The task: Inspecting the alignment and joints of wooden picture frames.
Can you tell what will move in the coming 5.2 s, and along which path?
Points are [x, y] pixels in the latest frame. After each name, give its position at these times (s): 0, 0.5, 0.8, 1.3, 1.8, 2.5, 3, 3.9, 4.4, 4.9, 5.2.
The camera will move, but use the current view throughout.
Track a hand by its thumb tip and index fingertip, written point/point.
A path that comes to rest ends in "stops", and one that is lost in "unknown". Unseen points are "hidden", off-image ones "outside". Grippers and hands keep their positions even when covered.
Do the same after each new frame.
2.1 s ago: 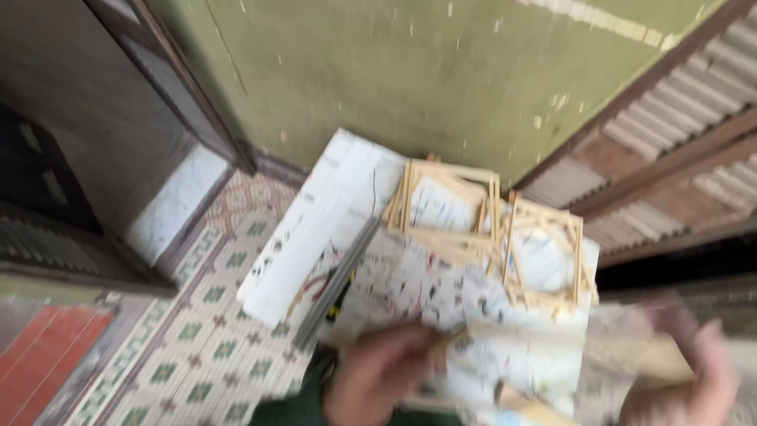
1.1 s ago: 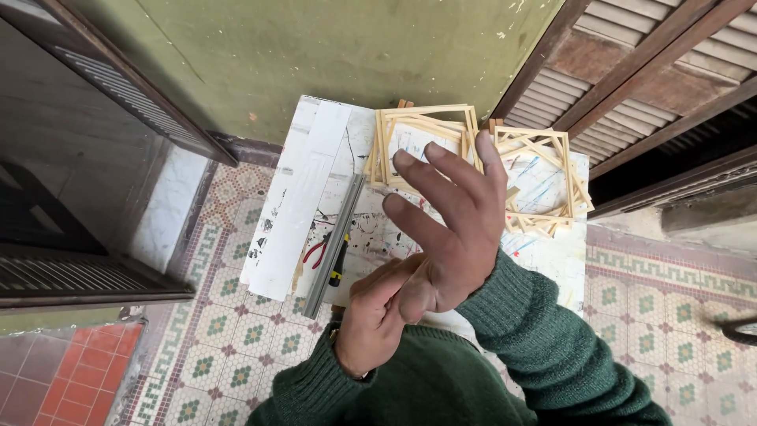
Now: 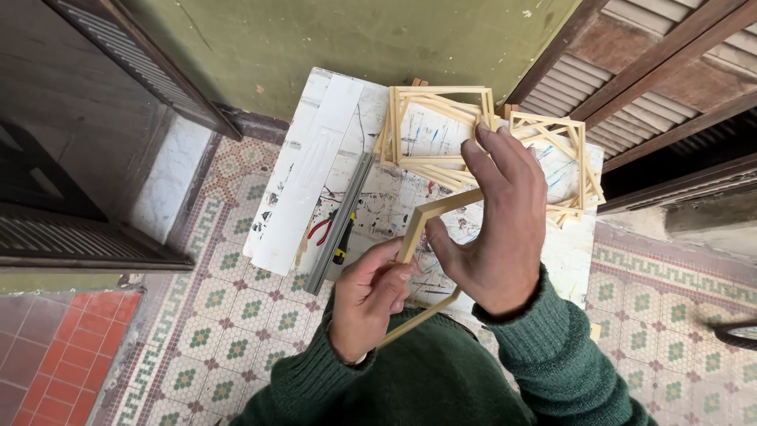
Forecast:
large light wooden picture frame: [438, 254] [440, 223] [443, 220] [434, 249] [428, 234] [414, 222] [301, 257] [185, 241] [195, 225] [251, 187] [281, 183]
left hand: [401, 272]/[410, 241] [401, 267]/[406, 240] [402, 264]/[406, 238] [355, 243]/[367, 225] [356, 218]/[348, 207] [266, 226]/[289, 217] [366, 250]/[352, 216] [282, 234]/[276, 222] [295, 225]/[288, 214] [358, 223]/[349, 200] [392, 233]/[387, 208]
right hand: [435, 219]/[471, 146] [434, 226]/[464, 145] [437, 228]/[485, 148] [478, 220]/[489, 177] [480, 216]/[474, 194] [460, 219]/[455, 200] [358, 227]/[359, 188] [343, 187]/[333, 162] [349, 173]/[339, 168] [430, 203]/[408, 199] [458, 224]/[437, 214]

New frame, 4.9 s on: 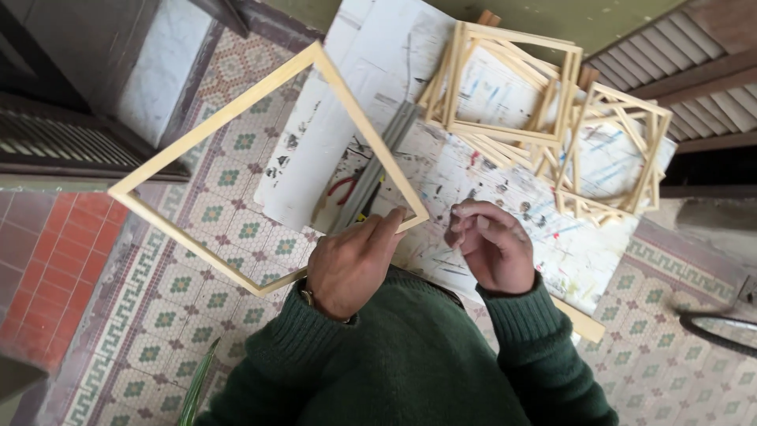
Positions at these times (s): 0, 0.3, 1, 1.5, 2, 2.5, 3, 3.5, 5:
large light wooden picture frame: [278, 175] [318, 179] [339, 204] [334, 214] [256, 248] [175, 279] [190, 235] [268, 185] [364, 223]
left hand: [401, 237]/[395, 208] [440, 256]/[438, 225] [470, 283]/[459, 253] [465, 293]/[455, 262] [386, 288]/[378, 265] [297, 284]/[290, 266] [306, 260]/[300, 241] [376, 253]/[383, 226] [454, 304]/[448, 285]
right hand: [486, 223]/[461, 214] [517, 258]/[496, 243] [524, 295]/[519, 270] [511, 301]/[506, 278] [441, 249]/[432, 224] [354, 174]/[345, 144] [369, 164]/[361, 144] [450, 267]/[436, 237] [493, 304]/[512, 260]

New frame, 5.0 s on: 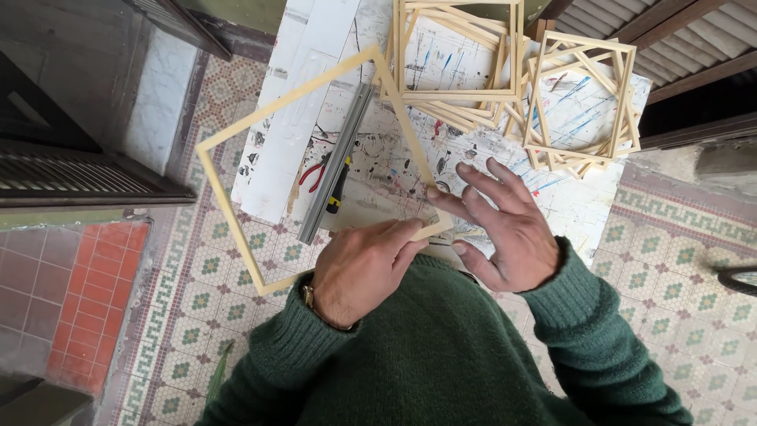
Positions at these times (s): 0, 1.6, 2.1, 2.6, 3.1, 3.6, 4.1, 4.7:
large light wooden picture frame: [323, 175] hidden [302, 150] [325, 161] [329, 167] [314, 165] [389, 201] [366, 172]
right hand: [461, 239]/[464, 184] [474, 230]/[489, 199] [570, 249]/[529, 234] [455, 211]/[441, 173] [450, 136]/[475, 75] [463, 201]/[506, 151] [481, 238]/[511, 198] [506, 258]/[460, 218]

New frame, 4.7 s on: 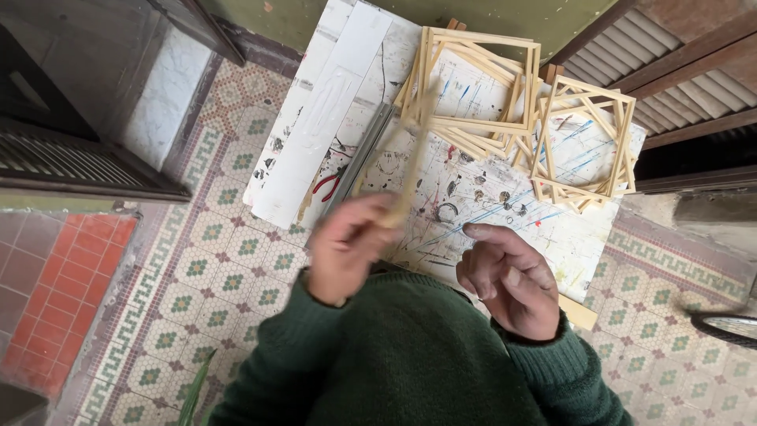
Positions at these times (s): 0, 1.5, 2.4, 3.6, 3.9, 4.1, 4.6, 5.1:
large light wooden picture frame: [384, 178] [167, 226] [334, 262] [340, 287] [338, 284] [338, 283] [343, 277] [389, 170]
left hand: [372, 227]/[375, 194] [275, 214]/[269, 194] [443, 234]/[459, 221] [440, 253]/[462, 241] [437, 253]/[460, 240] [436, 252]/[459, 238] [441, 251]/[463, 235] [419, 239]/[432, 202]
right hand: [515, 269]/[472, 229] [357, 150]/[340, 141] [544, 295]/[472, 245] [526, 325]/[472, 262] [526, 329]/[472, 262] [526, 329]/[473, 262] [527, 320]/[474, 257] [556, 303]/[520, 260]

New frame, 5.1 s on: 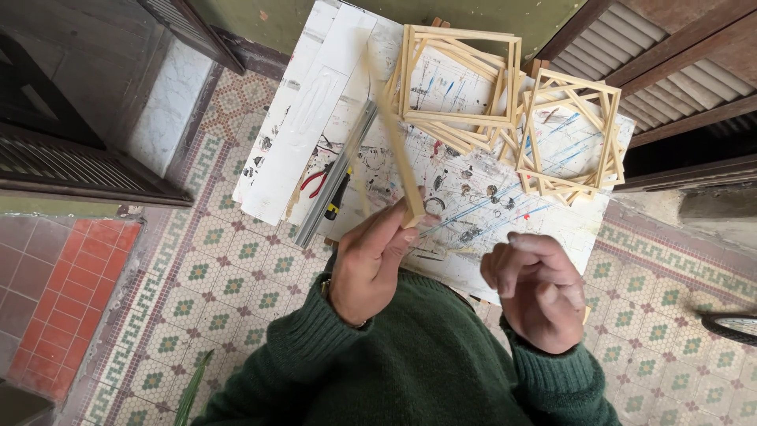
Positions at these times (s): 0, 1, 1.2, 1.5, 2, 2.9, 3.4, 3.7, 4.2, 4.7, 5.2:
large light wooden picture frame: [378, 160] [450, 181] [451, 177] [454, 183] [456, 184] [458, 188] [411, 158] [353, 132] [347, 149] [393, 193] [388, 182]
left hand: [411, 228]/[423, 190] [449, 261]/[463, 244] [450, 259]/[462, 240] [454, 253]/[466, 236] [457, 253]/[471, 237] [460, 258]/[469, 239] [449, 250]/[457, 224] [441, 237]/[448, 213] [438, 239]/[442, 219] [436, 252]/[423, 238] [430, 207]/[436, 190]
right hand: [550, 290]/[513, 248] [527, 266]/[638, 165] [559, 293]/[697, 195] [551, 333]/[679, 259] [537, 342]/[670, 274] [544, 342]/[683, 280] [599, 301]/[695, 224] [581, 256]/[640, 201] [520, 212]/[542, 164] [455, 206]/[445, 184] [427, 234]/[442, 203]

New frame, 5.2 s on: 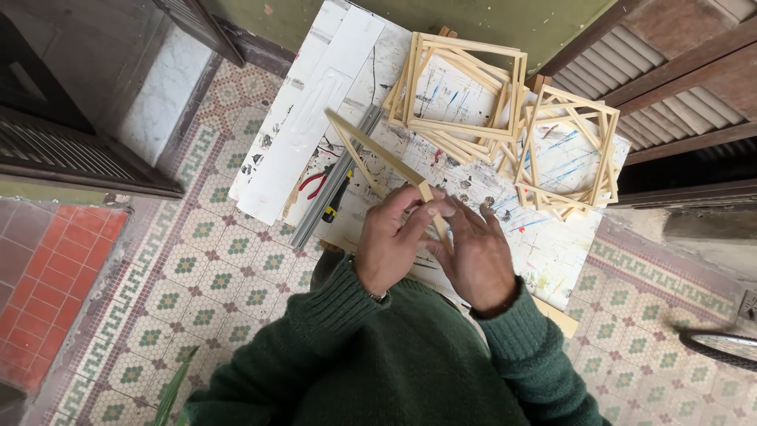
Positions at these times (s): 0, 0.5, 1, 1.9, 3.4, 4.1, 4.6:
large light wooden picture frame: [393, 183] [324, 109] [339, 123] [443, 175] [366, 114] [339, 138] [337, 132]
left hand: [434, 211]/[441, 194] [422, 219]/[426, 196] [410, 228]/[422, 202] [423, 277]/[438, 256] [428, 211]/[454, 186] [402, 221]/[423, 194] [404, 228]/[422, 201]
right hand: [428, 237]/[444, 207] [436, 259]/[468, 208] [437, 257]/[463, 210] [492, 213]/[472, 180] [517, 239]/[486, 233] [506, 233]/[478, 217] [493, 238]/[459, 225]

